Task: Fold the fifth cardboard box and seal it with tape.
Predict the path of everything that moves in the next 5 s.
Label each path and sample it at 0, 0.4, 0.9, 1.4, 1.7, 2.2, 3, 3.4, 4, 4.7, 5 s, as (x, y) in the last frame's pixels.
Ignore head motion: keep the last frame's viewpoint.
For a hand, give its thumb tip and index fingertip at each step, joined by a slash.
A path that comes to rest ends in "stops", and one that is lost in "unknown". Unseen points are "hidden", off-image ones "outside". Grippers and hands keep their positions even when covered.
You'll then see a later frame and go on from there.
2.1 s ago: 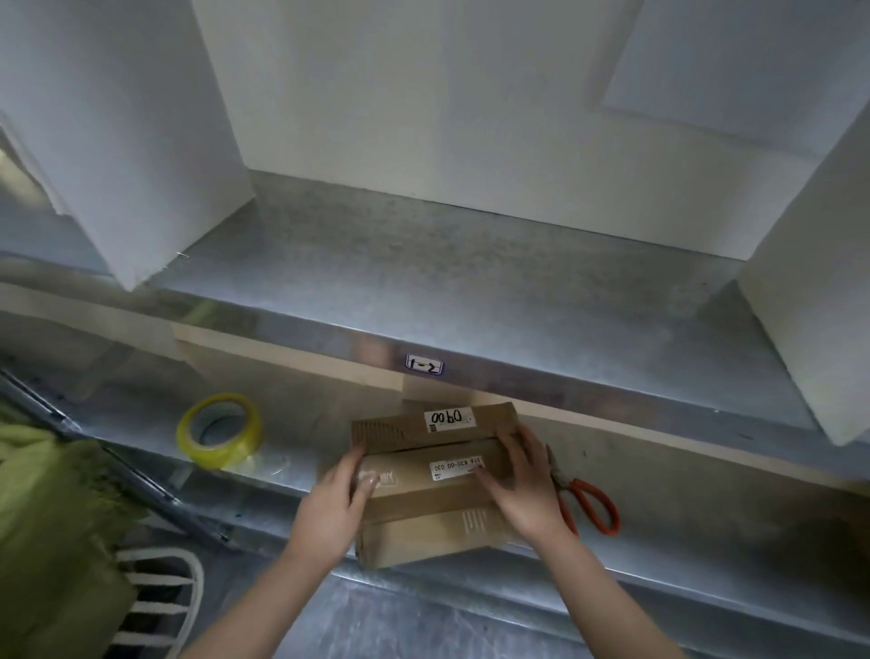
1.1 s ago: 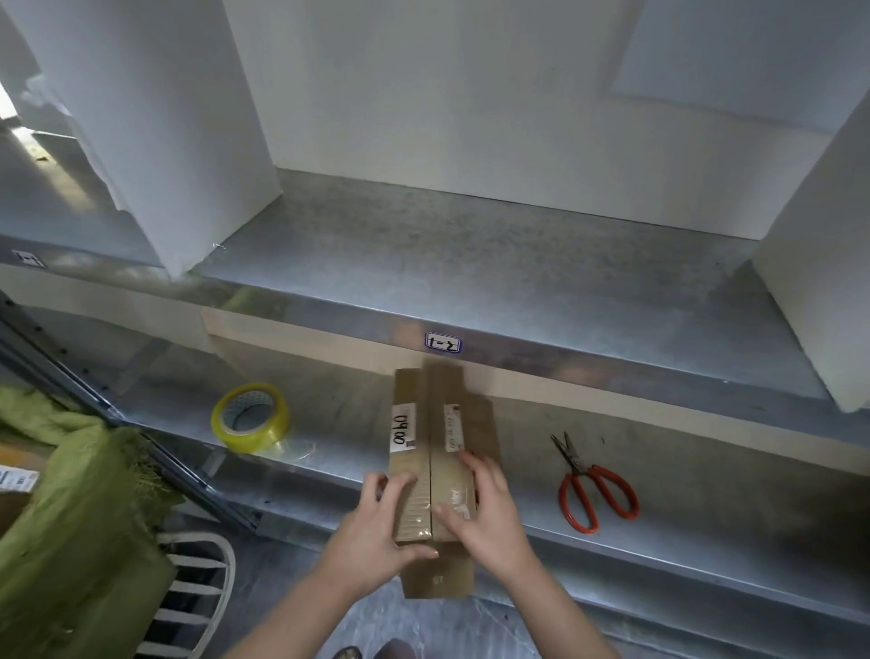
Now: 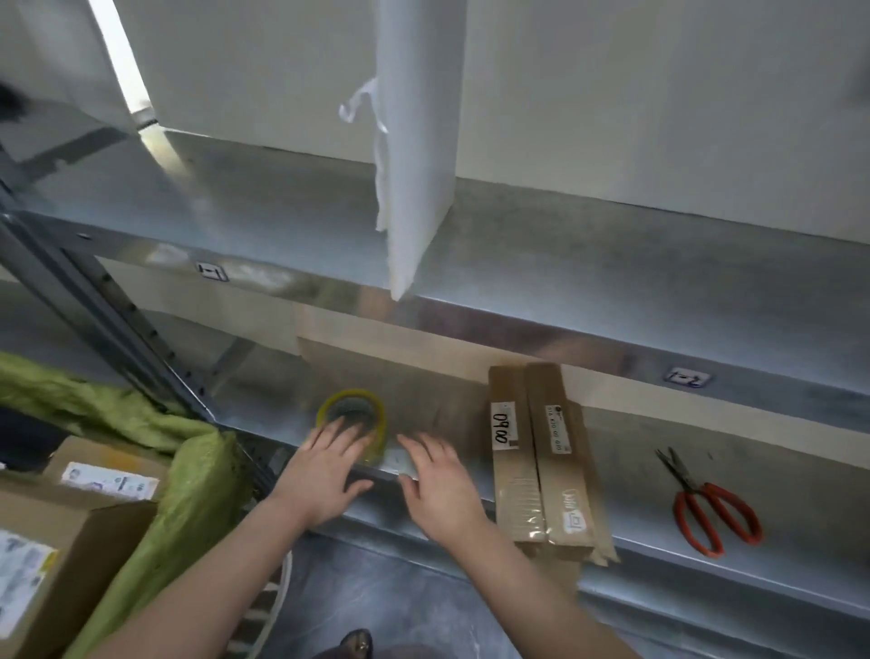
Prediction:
yellow roll of packing tape: (352, 419) (349, 420) (353, 438) (360, 498) (404, 547) (454, 561) (445, 532) (466, 545) (465, 534) (454, 531) (446, 520)
left hand: (375, 476)/(373, 426) (342, 466)/(358, 425) (346, 442)/(362, 415) (371, 531)/(375, 480) (427, 581)/(427, 513) (474, 594)/(473, 528) (460, 550)/(457, 506) (476, 561)/(493, 486) (484, 556)/(492, 479) (469, 556)/(475, 497) (459, 535)/(460, 502)
right hand: (404, 469)/(402, 429) (402, 457)/(400, 441) (418, 451)/(421, 446) (452, 504)/(453, 508) (541, 590)/(545, 606) (609, 573)/(618, 591) (593, 528)/(596, 536) (599, 549)/(611, 548) (574, 540)/(585, 498) (557, 533)/(573, 481) (554, 531)/(570, 480)

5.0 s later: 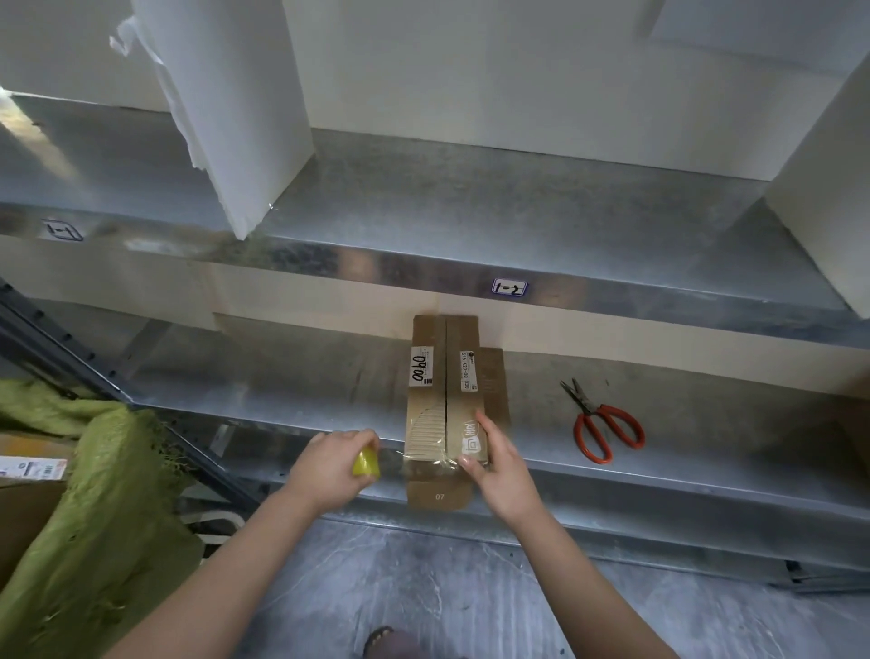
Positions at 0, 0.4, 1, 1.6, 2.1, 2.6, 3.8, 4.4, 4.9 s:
yellow roll of packing tape: (366, 462) (359, 475) (362, 458) (358, 468) (343, 486) (332, 481) (346, 468) (345, 464) (335, 465)
red-handled scissors: (598, 420) (598, 420) (596, 415) (584, 431) (528, 493) (388, 554) (379, 533) (390, 534) (382, 527)
left hand: (378, 473)/(378, 445) (371, 498)/(369, 456) (375, 475)/(374, 443) (373, 484)/(366, 454) (363, 490)/(364, 456) (348, 489)/(355, 455) (352, 485)/(359, 453) (351, 479)/(357, 448) (347, 477)/(354, 446)
right hand: (461, 456)/(476, 412) (455, 452)/(474, 408) (572, 440)/(581, 410) (608, 456)/(623, 429) (509, 515)/(529, 500) (354, 559)/(366, 563) (354, 528)/(356, 542) (371, 530)/(375, 542) (369, 520)/(358, 540)

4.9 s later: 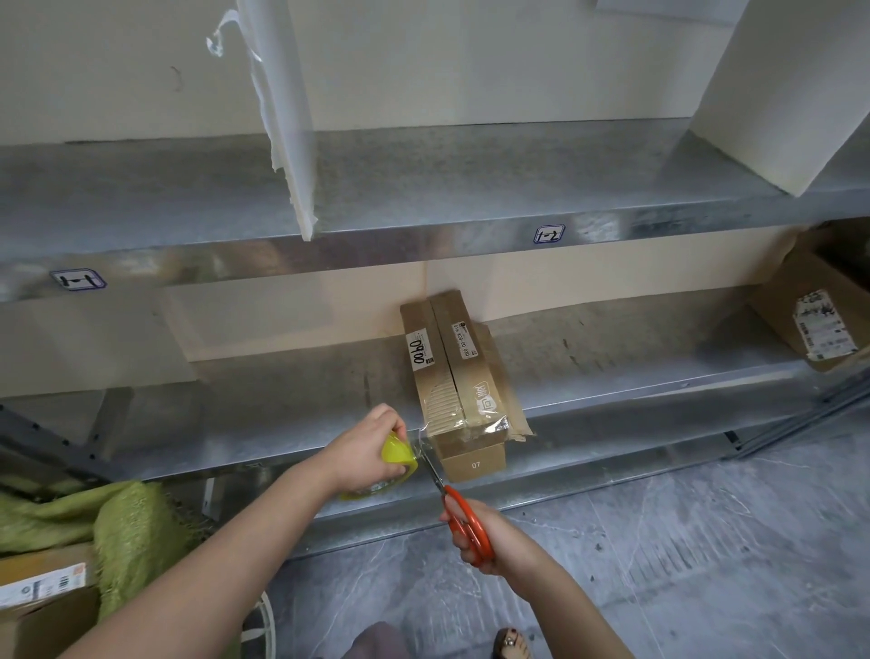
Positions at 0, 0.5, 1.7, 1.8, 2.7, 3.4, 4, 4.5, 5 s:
yellow roll of packing tape: (391, 461) (390, 457) (398, 457) (401, 459) (410, 459) (387, 452) (346, 420) (335, 433) (267, 397)
red-handled scissors: (453, 501) (452, 496) (560, 474) (588, 458) (558, 389) stops
left hand: (407, 468)/(404, 437) (405, 465)/(404, 434) (414, 462)/(405, 434) (417, 462)/(410, 436) (431, 459)/(422, 434) (404, 457)/(398, 432) (357, 436)/(352, 411) (352, 452)/(354, 400) (315, 431)/(295, 390)
right hand: (446, 495)/(440, 518) (444, 499)/(444, 514) (551, 496)/(554, 458) (580, 478)/(586, 446) (555, 404)/(551, 366) (471, 447)/(463, 406) (438, 416)/(440, 396) (353, 420)/(359, 423) (320, 426)/(331, 428)

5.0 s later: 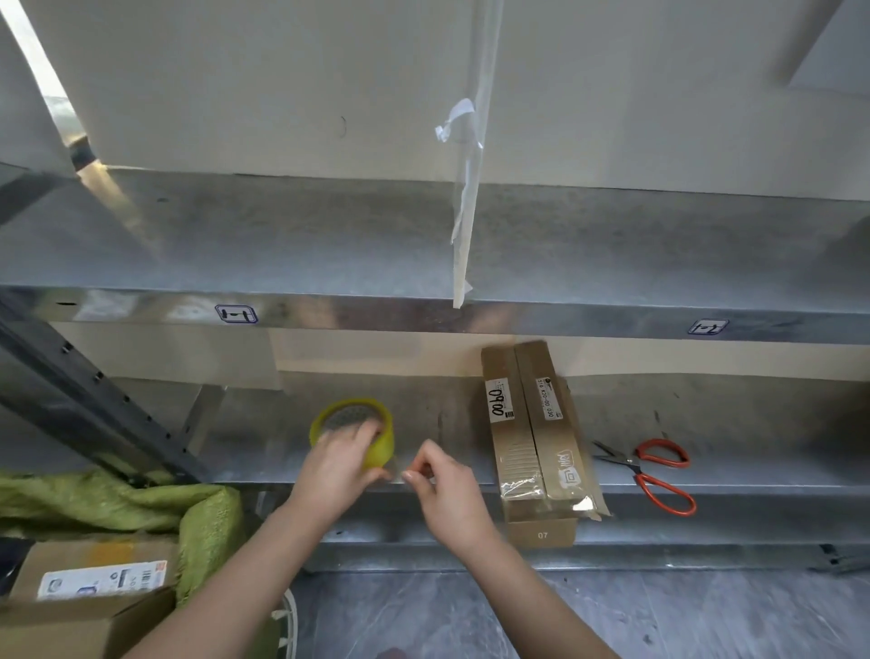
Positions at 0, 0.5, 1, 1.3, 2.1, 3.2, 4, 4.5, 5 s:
brown cardboard box labeled 0900: (537, 435) (537, 435) (537, 435) (537, 435) (539, 434) (540, 436) (556, 441) (556, 443) (549, 443)
left hand: (394, 473)/(380, 425) (391, 479)/(387, 435) (394, 469)/(396, 424) (396, 472)/(390, 422) (538, 508)/(515, 463) (512, 511)/(538, 465) (555, 513)/(548, 449) (535, 445)/(521, 404) (513, 432)/(502, 362)
right hand: (403, 472)/(415, 477) (425, 464)/(426, 466) (428, 453)/(440, 460) (427, 454)/(444, 430) (578, 508)/(574, 476) (602, 508)/(583, 479) (594, 503)/(614, 465) (592, 500)/(634, 472) (556, 524)/(623, 491)

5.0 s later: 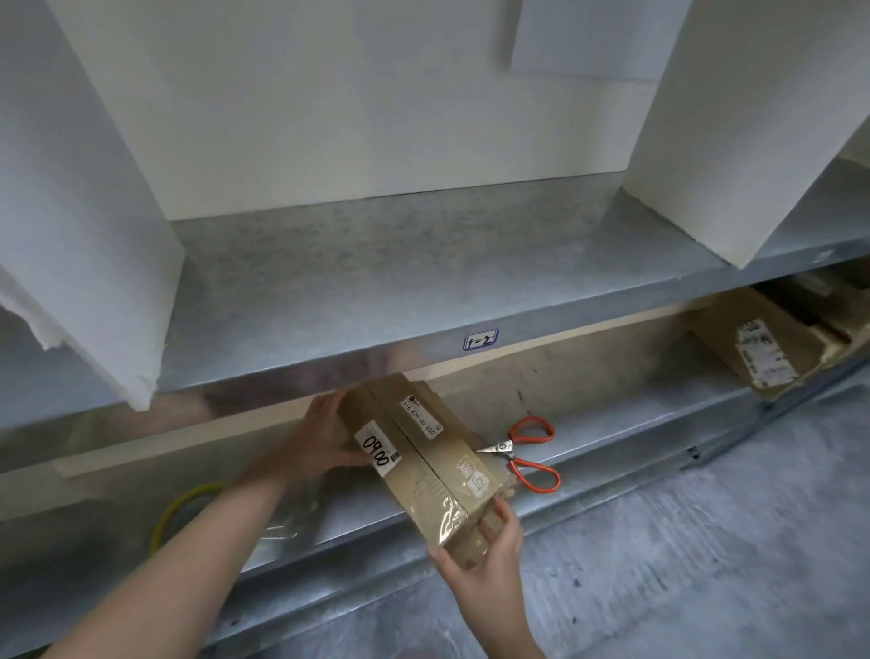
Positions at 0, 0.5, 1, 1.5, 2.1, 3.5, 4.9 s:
brown cardboard box labeled 0900: (419, 459) (410, 452) (408, 446) (427, 468) (415, 460) (423, 481) (425, 473)
left hand: (372, 466)/(351, 389) (346, 486)/(315, 429) (353, 502)/(306, 459) (394, 548)/(339, 493) (431, 551)/(374, 518) (437, 579)/(423, 517) (244, 575)/(225, 519)
right hand: (424, 557)/(487, 494) (476, 515)/(497, 448) (475, 462)/(489, 402) (481, 424)/(488, 389) (458, 533)/(454, 470) (474, 562)/(467, 494) (295, 542)/(277, 494)

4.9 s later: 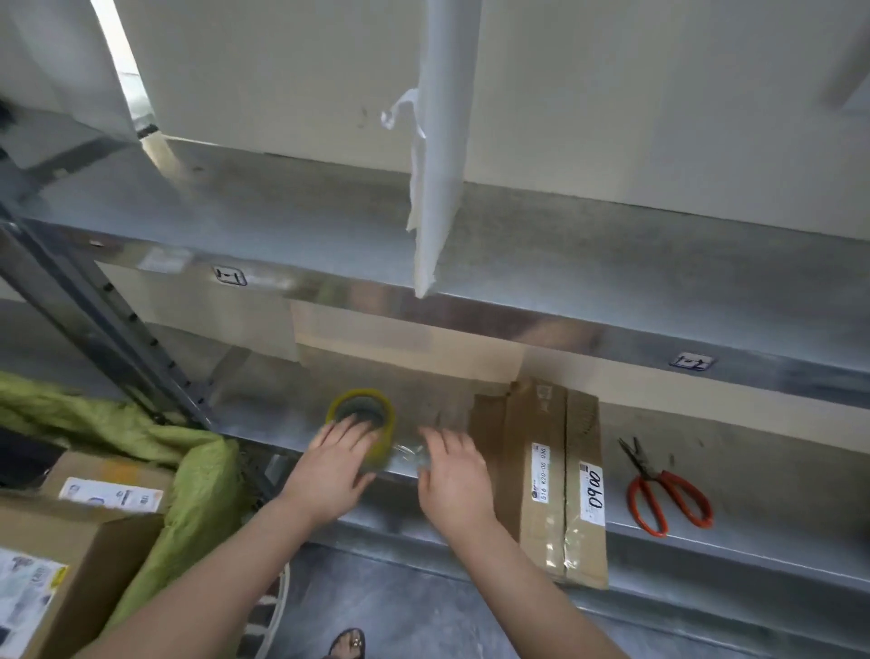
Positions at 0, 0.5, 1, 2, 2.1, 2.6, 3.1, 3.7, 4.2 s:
brown cardboard box labeled 0900: (549, 478) (549, 478) (549, 478) (549, 478) (549, 478) (549, 478) (549, 478) (529, 441) (521, 442)
yellow roll of packing tape: (360, 420) (359, 420) (373, 454) (480, 579) (489, 572) (498, 557) (488, 546) (481, 532) (454, 524)
left hand: (378, 467)/(380, 419) (339, 474)/(351, 450) (372, 478)/(381, 437) (497, 619)/(493, 554) (504, 608)/(500, 546) (508, 581)/(515, 541) (503, 573)/(499, 528) (495, 562)/(492, 511) (457, 537)/(465, 497)
right hand: (423, 464)/(423, 421) (420, 449)/(422, 446) (457, 456)/(465, 461) (659, 629)/(670, 647) (649, 610)/(660, 624) (618, 577)/(617, 584) (592, 546)/(612, 539) (547, 520)/(560, 471) (537, 520)/(547, 471)

